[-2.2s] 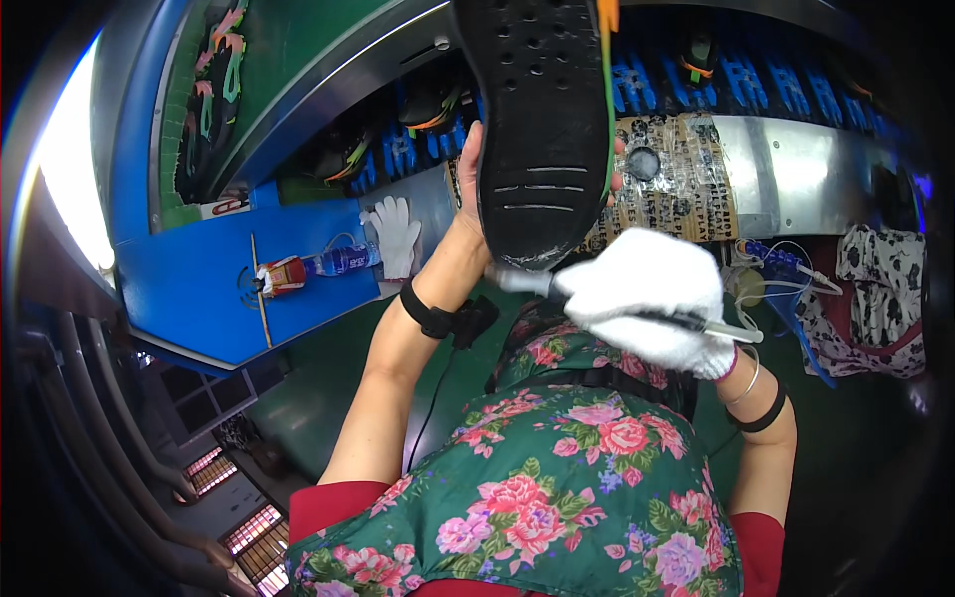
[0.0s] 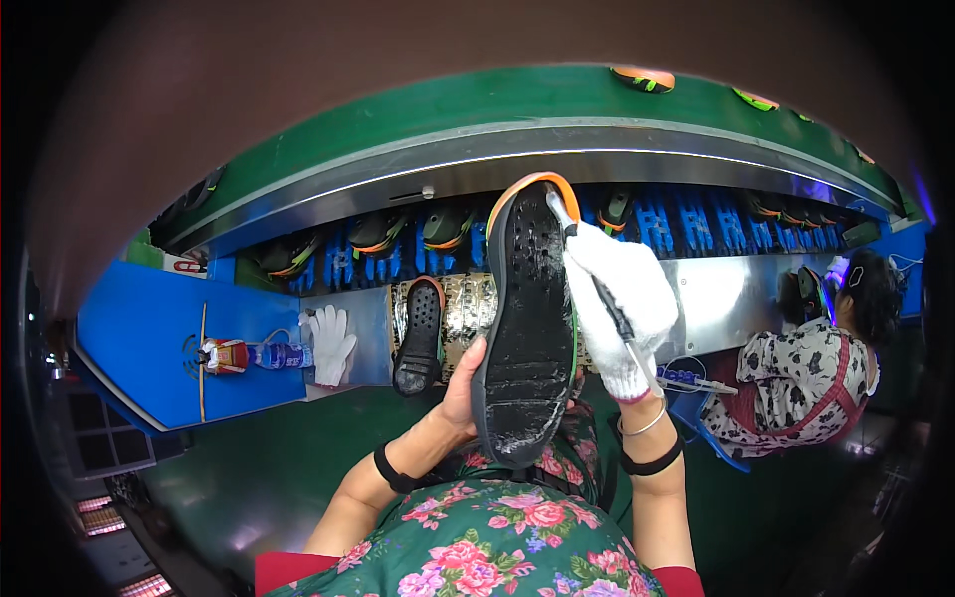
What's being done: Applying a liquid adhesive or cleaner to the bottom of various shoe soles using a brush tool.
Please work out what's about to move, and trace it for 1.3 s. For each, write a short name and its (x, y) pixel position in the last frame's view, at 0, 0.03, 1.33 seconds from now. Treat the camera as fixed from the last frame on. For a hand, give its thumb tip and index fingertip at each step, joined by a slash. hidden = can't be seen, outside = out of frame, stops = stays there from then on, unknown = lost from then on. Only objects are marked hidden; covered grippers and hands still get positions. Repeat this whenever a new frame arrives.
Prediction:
black shoe sole with orange and green trim: (528, 321) (530, 323) (343, 233)
adhesive brush: (600, 287) (599, 289) (632, 345)
left hand: (470, 325)/(544, 322) (473, 328)/(546, 325) (250, 261)/(372, 187)
right hand: (571, 273)/(573, 250) (569, 271)/(571, 249) (634, 346)/(634, 328)

